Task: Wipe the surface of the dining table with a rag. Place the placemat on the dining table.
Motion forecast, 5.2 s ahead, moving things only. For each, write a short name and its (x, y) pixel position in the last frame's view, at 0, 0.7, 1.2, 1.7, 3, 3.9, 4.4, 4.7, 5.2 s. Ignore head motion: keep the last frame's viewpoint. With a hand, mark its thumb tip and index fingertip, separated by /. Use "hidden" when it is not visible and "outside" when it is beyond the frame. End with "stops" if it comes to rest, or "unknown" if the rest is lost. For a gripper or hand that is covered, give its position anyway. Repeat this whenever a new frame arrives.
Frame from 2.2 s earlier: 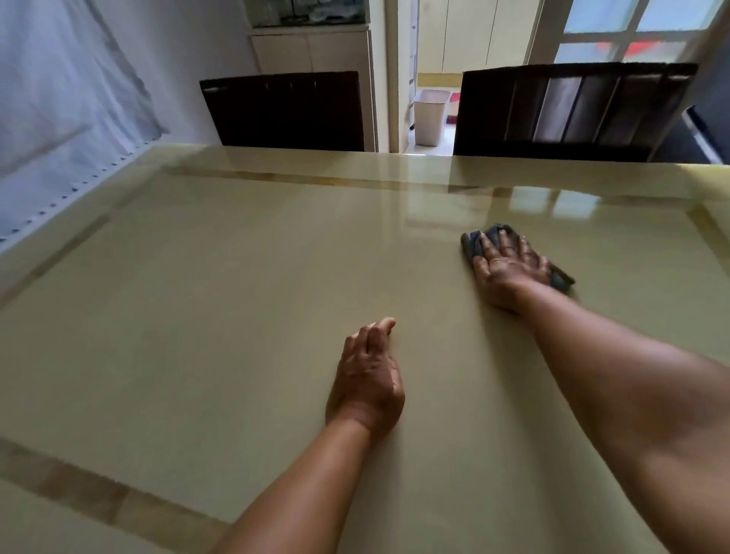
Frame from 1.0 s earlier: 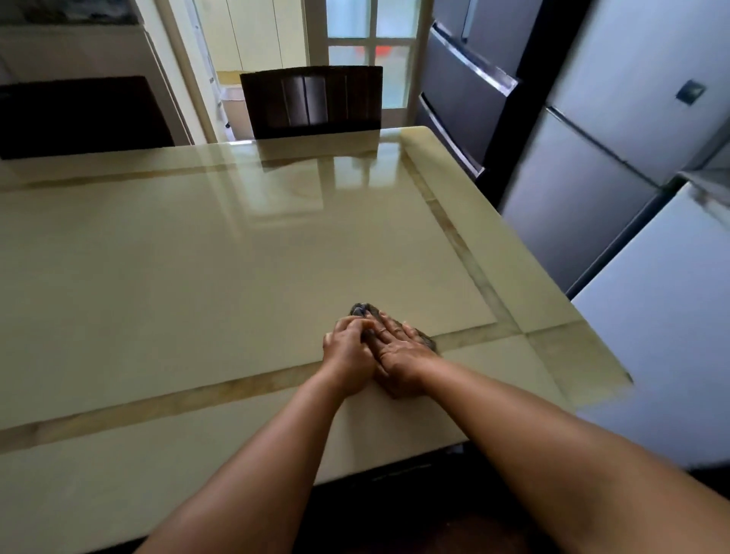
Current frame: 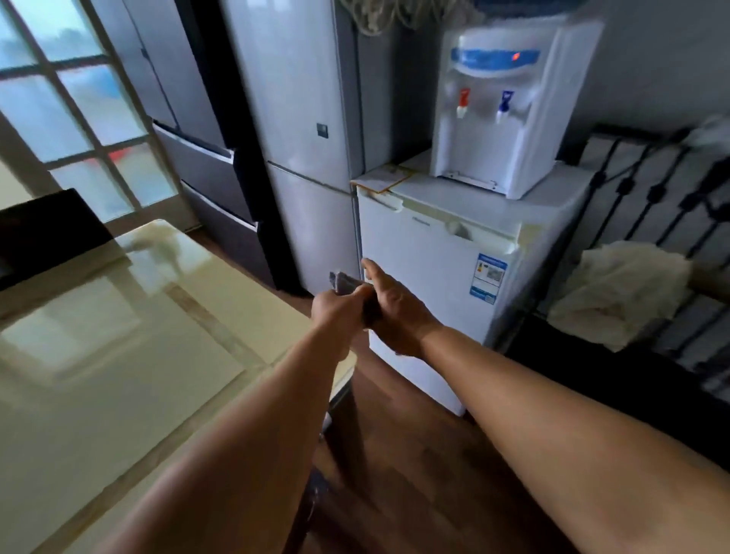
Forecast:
dark gray rag: (355, 292) outside outside outside outside stops
left hand: (375, 284)/(367, 297) outside outside outside outside outside outside outside outside
right hand: (357, 304)/(363, 256) outside outside outside outside outside unknown

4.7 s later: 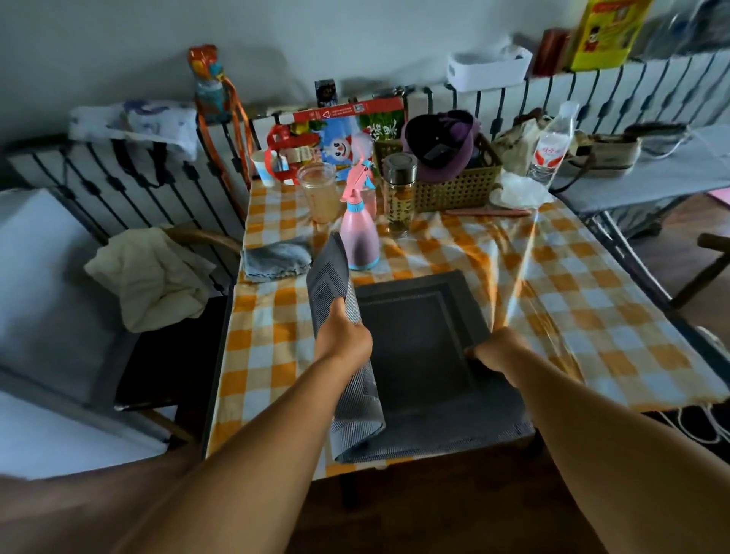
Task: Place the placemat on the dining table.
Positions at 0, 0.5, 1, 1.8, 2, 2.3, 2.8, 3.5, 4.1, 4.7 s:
gray woven placemat: (416, 363) (377, 370) (79, 457) hidden hidden hidden outside outside outside outside
left hand: (352, 324)/(335, 294) (327, 317)/(311, 293) outside unknown
right hand: (471, 351)/(486, 346) (399, 309)/(406, 294) (16, 357)/(19, 328) unknown

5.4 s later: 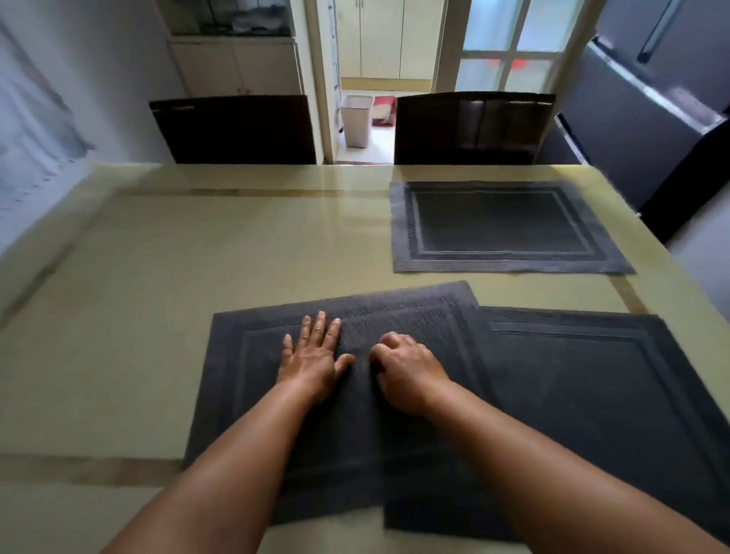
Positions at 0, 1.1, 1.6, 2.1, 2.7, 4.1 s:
gray woven placemat: (342, 394) (195, 247) (203, 231) stops
gray woven placemat: (587, 406) (587, 406) (587, 406) (587, 406) (541, 411) (109, 443)
left hand: (349, 349)/(334, 313) (199, 271)/(198, 252) (206, 254)/(206, 236) (265, 287)/(267, 271) (495, 458)/(512, 399) (86, 505)/(86, 443)
right hand: (375, 366)/(371, 352) (220, 279)/(225, 258) (225, 261)/(232, 240) (270, 282)/(271, 273) (570, 434)/(556, 374) (120, 516)/(116, 455)

